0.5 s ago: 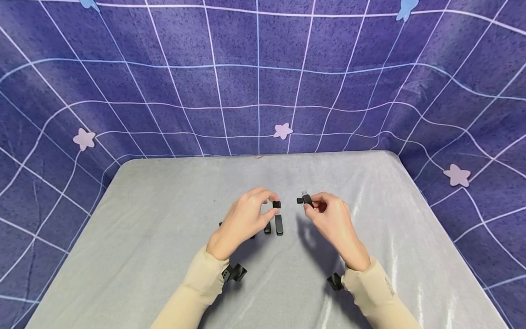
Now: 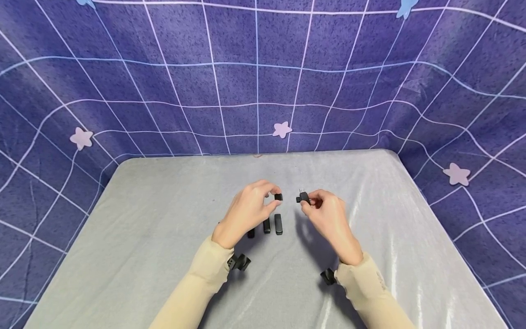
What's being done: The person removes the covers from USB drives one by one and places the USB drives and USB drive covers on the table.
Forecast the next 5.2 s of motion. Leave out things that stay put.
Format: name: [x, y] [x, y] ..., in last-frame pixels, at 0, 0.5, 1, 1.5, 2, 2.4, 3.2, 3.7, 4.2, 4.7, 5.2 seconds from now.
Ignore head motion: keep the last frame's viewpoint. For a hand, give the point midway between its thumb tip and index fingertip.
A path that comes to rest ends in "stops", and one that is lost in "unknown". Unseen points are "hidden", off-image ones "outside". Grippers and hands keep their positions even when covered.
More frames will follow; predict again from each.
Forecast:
black USB drive: [304, 196] [302, 195] [299, 197] [297, 202] [294, 203] stops
left hand: [274, 198] [276, 197] [275, 198] [277, 201] [281, 201] [281, 201] [281, 200] [281, 200] [281, 200] [283, 201] [277, 209]
right hand: [299, 201] [296, 199] [294, 201] [291, 208] [289, 211] [289, 212] [290, 211] [290, 211] [289, 210] [287, 210] [287, 218]

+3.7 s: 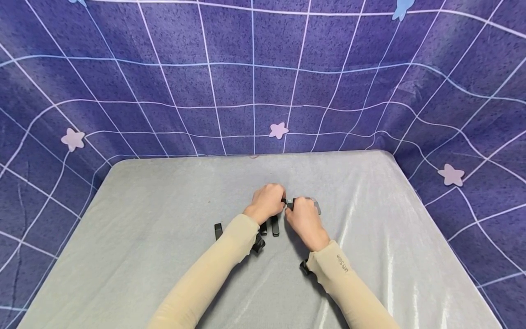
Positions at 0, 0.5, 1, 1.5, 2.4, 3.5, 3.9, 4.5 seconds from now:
black USB drive: [275, 228] [275, 228] [275, 228] [275, 228] [275, 228] [281, 227] [284, 226] [300, 229]
black USB drive cap: [275, 218] [275, 218] [275, 218] [275, 218] [275, 218] [276, 224] [277, 225] [284, 228]
left hand: [278, 202] [278, 201] [279, 203] [274, 211] [243, 236] [236, 253] [229, 254] [236, 244]
right hand: [287, 212] [286, 212] [284, 211] [283, 220] [281, 236] [265, 227] [276, 228] [282, 230]

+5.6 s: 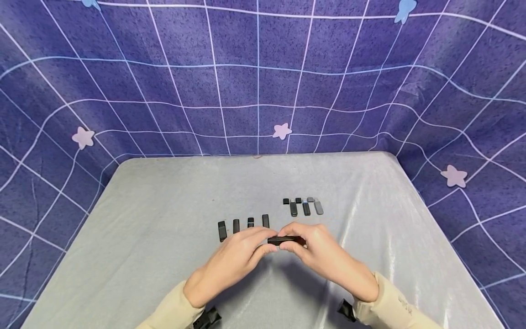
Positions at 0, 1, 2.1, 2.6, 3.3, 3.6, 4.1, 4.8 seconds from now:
black USB drive: [291, 240] [287, 245] [286, 248] [287, 249] [286, 251] [286, 251] [283, 248] [280, 251]
black USB drive cap: [272, 240] [270, 245] [270, 248] [270, 249] [270, 251] [270, 251] [268, 247] [264, 251]
left hand: [273, 243] [270, 253] [267, 258] [267, 258] [265, 260] [267, 259] [262, 257] [262, 261]
right hand: [272, 244] [270, 250] [270, 253] [269, 254] [269, 257] [270, 257] [273, 255] [274, 257]

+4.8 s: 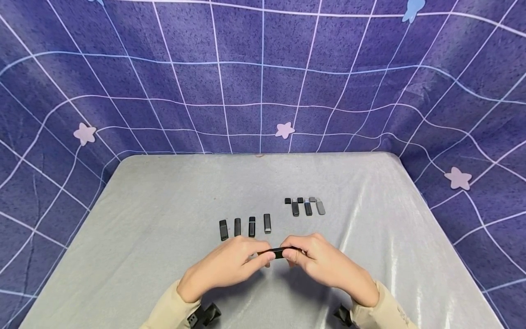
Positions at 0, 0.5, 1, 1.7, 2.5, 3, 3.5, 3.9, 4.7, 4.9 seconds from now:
black USB drive: [283, 251] [283, 251] [282, 251] [281, 248] [285, 251] [285, 252] [286, 253] [286, 259] [292, 258] [293, 260]
right hand: [277, 257] [276, 255] [275, 257] [274, 251] [275, 255] [271, 259] [269, 261] [268, 269] [274, 267] [275, 268]

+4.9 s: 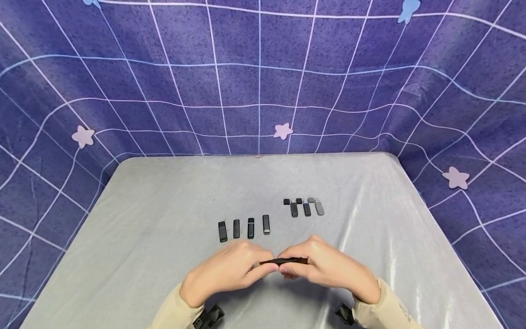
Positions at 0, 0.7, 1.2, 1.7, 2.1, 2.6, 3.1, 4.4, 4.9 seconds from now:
black USB drive: [291, 260] [292, 258] [320, 229] [314, 224] [316, 226] [308, 223] [300, 218] [282, 204] [281, 208]
black USB drive cap: [269, 261] [270, 258] [232, 239] [237, 238] [245, 235] [252, 227] [263, 217] [270, 203] [271, 202]
left hand: [265, 271] [264, 269] [235, 246] [239, 239] [244, 236] [250, 228] [260, 217] [267, 204] [268, 203]
right hand: [273, 269] [273, 268] [307, 233] [306, 222] [308, 225] [304, 225] [296, 218] [278, 204] [279, 208]

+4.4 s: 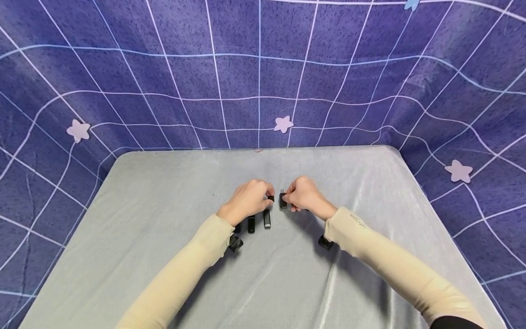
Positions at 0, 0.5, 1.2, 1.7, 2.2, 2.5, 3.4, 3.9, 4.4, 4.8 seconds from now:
left hand: [267, 200] [268, 198] [269, 197] [270, 197] [270, 197] [271, 196] [267, 198] [261, 204] [247, 225] [243, 239]
right hand: [279, 199] [280, 204] [279, 203] [281, 203] [282, 203] [281, 204] [290, 197] [291, 202] [297, 222] [294, 239]

